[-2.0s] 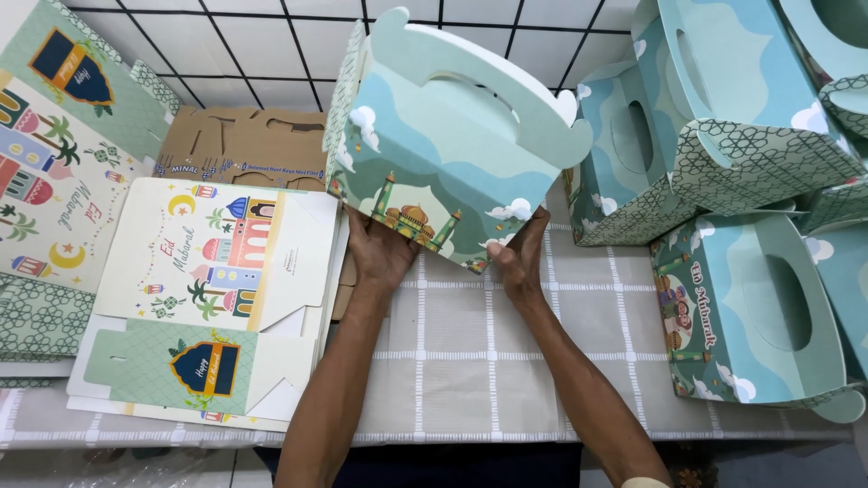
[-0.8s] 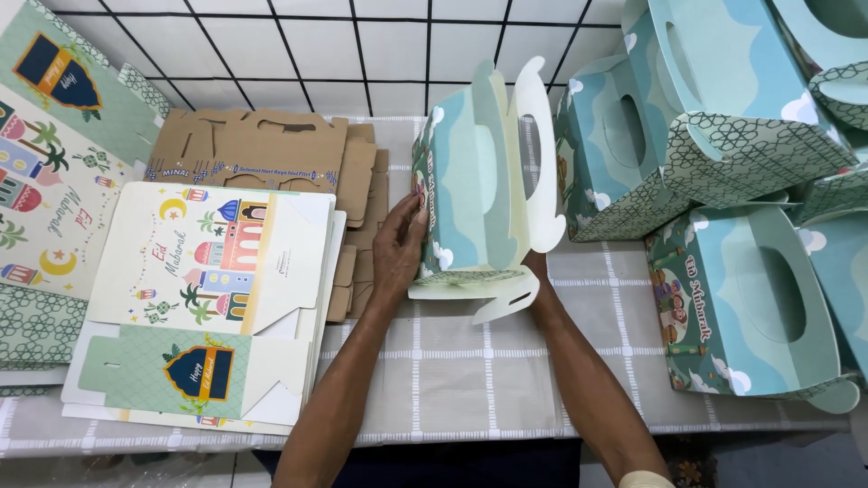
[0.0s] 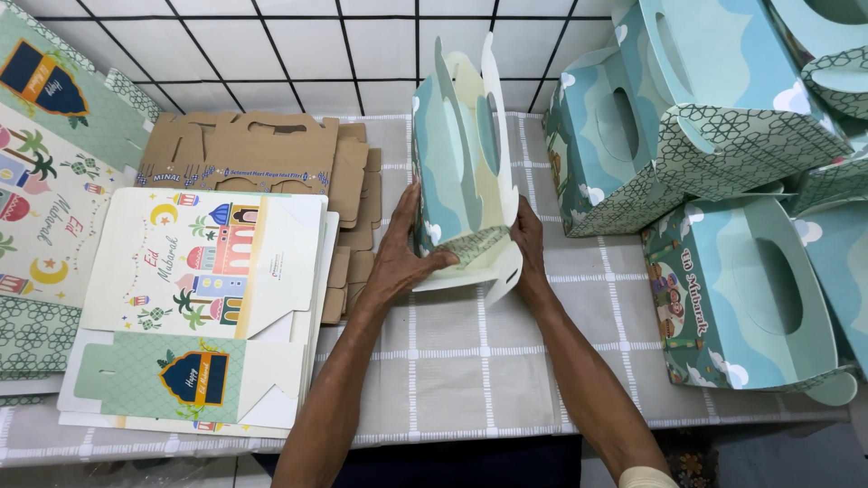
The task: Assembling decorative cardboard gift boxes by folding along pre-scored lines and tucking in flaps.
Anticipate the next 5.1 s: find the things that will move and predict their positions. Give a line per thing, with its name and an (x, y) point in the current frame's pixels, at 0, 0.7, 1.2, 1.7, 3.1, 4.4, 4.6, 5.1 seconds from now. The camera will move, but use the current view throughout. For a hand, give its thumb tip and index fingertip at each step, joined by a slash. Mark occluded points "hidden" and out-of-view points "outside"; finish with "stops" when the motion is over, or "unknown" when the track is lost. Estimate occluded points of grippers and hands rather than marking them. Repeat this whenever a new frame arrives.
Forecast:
teal gable gift box: (461, 176) (455, 152) (468, 154) (474, 152) (463, 151) (478, 153) (483, 142) (488, 143)
left hand: (462, 261)/(417, 184) (447, 233)/(411, 177) (442, 227)/(421, 180) (442, 235)/(422, 178) (444, 247)/(398, 168) (409, 243)/(404, 175) (415, 240)/(408, 176) (439, 257)/(421, 183)
right hand: (509, 212)/(498, 204) (510, 215)/(495, 189) (501, 229)/(499, 191) (488, 259)/(500, 203) (434, 296)/(437, 302) (464, 244)/(457, 240) (464, 237)/(459, 241) (456, 246)/(450, 217)

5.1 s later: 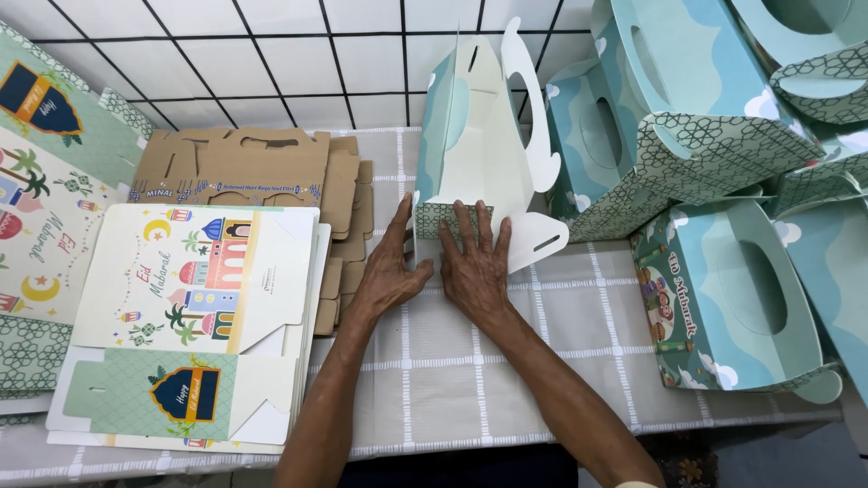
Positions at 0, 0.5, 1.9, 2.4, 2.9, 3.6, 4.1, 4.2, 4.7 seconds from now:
left hand: (429, 264)/(410, 191) (455, 278)/(409, 190) (463, 225)/(488, 209) (438, 214)/(444, 205) (437, 213)/(439, 202) (437, 215)/(437, 204) (438, 215)/(436, 206) (438, 214)/(433, 206) (453, 215)/(458, 208)
right hand: (447, 253)/(440, 225) (468, 239)/(445, 223) (463, 248)/(457, 219) (466, 238)/(461, 227) (468, 240)/(459, 224) (476, 234)/(462, 205) (473, 221)/(458, 210) (475, 222)/(458, 210) (474, 229)/(456, 214)

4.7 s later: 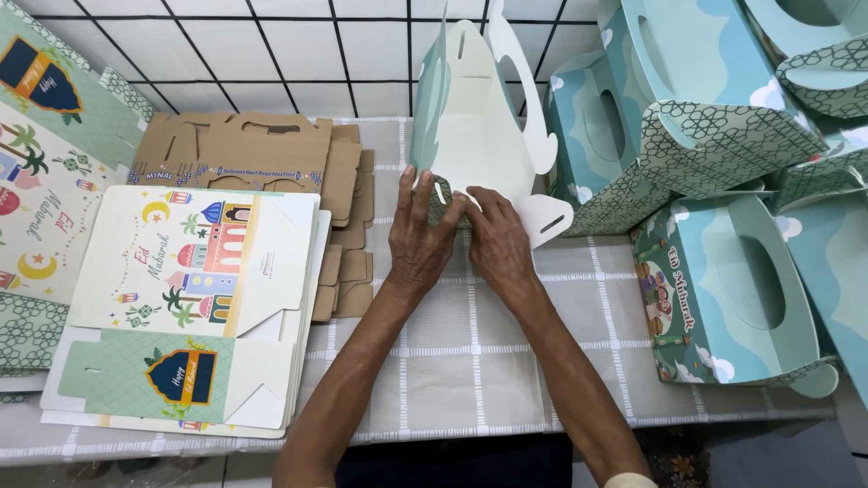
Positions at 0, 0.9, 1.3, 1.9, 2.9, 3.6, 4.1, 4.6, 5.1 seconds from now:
teal gable gift box: (472, 141) (461, 138) (477, 139) (494, 139) (475, 138) (461, 138) stops
left hand: (456, 206)/(461, 198) (455, 211)/(464, 198) (456, 212)/(466, 199) (461, 213)/(475, 203) (452, 222)/(425, 178) (426, 211)/(407, 173) (415, 156)/(409, 134) (411, 178)/(409, 143) (409, 188)/(402, 140)
right hand: (476, 220)/(459, 204) (503, 251)/(509, 199) (509, 217)/(543, 193) (503, 201)/(551, 190) (490, 210)/(518, 180) (501, 217)/(511, 186) (510, 169)/(507, 144) (524, 171)/(493, 149) (534, 177)/(518, 151)

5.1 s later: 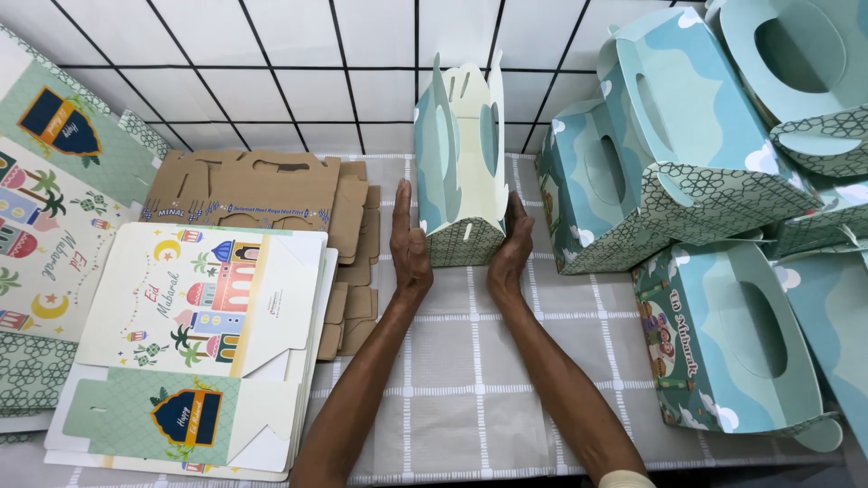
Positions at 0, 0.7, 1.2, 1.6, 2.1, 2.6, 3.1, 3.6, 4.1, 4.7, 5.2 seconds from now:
teal gable gift box: (461, 174) (457, 173) (451, 188) (449, 190) (452, 193) (451, 191) (449, 190) (448, 191) (449, 190) (447, 191) (453, 199)
left hand: (413, 229)/(406, 179) (430, 225)/(416, 172) (405, 200)/(410, 171) (423, 197)/(420, 160) (438, 200)/(449, 175) (436, 196)/(442, 161) (423, 189)/(429, 152) (435, 195)/(449, 172) (438, 198)/(442, 164) (446, 204)/(446, 167) (453, 206)/(450, 167)
right hand: (534, 216)/(519, 188) (526, 219)/(505, 172) (524, 192)/(500, 175) (512, 195)/(488, 173) (513, 193)/(495, 167) (516, 193)/(492, 170) (512, 194)/(490, 169) (509, 195)/(485, 170) (515, 205)/(506, 186) (466, 266)/(470, 242) (514, 217)/(508, 180)

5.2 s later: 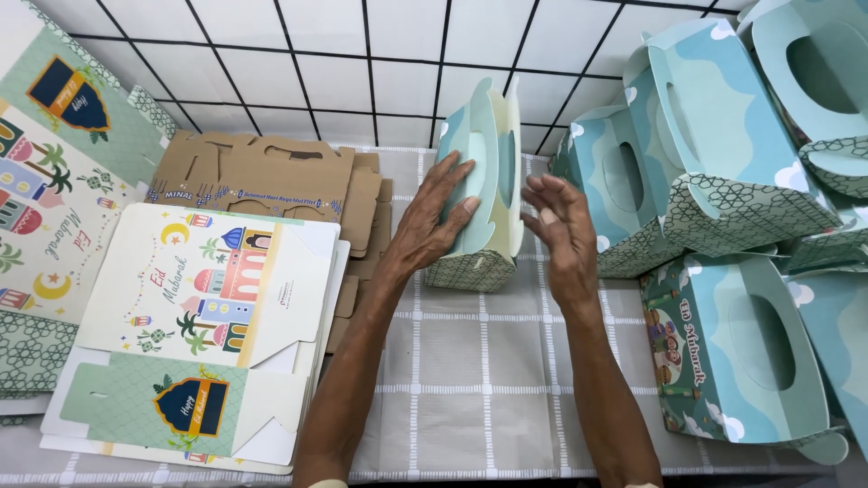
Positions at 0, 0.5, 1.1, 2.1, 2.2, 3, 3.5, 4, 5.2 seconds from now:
teal gable gift box: (476, 197) (475, 196) (471, 197) (475, 215) (476, 218) (481, 229) (485, 228) (495, 226) (487, 223)
left hand: (477, 204)/(474, 164) (479, 196)/(475, 163) (462, 101)/(453, 89) (475, 125)/(473, 112) (474, 127)/(474, 113) (493, 158)/(492, 139) (488, 206)/(485, 175) (466, 281)/(479, 229) (488, 241)/(496, 218)
right hand: (539, 219)/(534, 180) (516, 192)/(510, 162) (549, 93)/(497, 106) (552, 62)/(508, 96) (551, 58)/(505, 107) (567, 72)/(532, 69) (534, 288)/(554, 220) (502, 308)/(511, 246) (534, 264)/(529, 225)

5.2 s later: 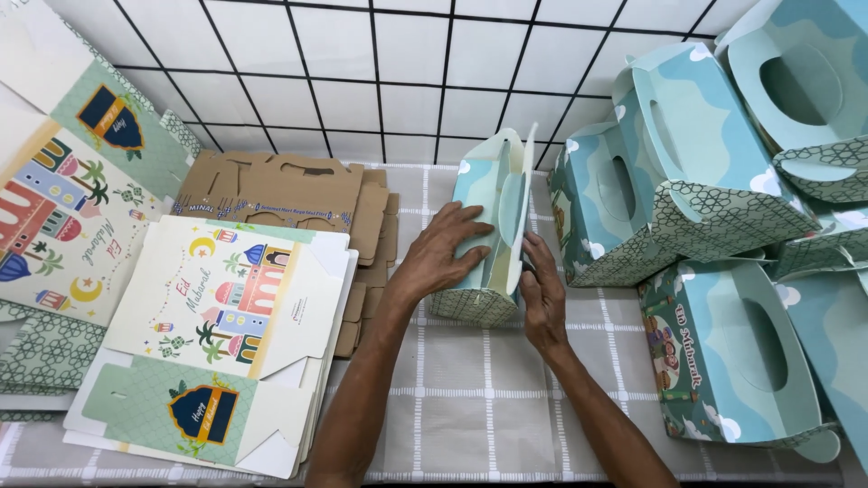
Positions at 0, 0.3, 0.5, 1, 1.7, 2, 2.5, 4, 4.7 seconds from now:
left hand: (485, 250)/(493, 229) (485, 252)/(491, 218) (483, 240)/(493, 220) (478, 238)/(493, 242) (463, 304)/(472, 295) (437, 284)/(449, 280) (438, 292)/(446, 275) (416, 274)/(430, 257) (447, 257)/(456, 225)
right hand: (530, 271)/(524, 235) (507, 249)/(506, 214) (517, 250)/(519, 214) (516, 273)/(519, 233) (505, 281)/(514, 241) (493, 284)/(500, 247) (525, 192)/(552, 167) (510, 239)/(515, 218) (507, 232)/(516, 202)

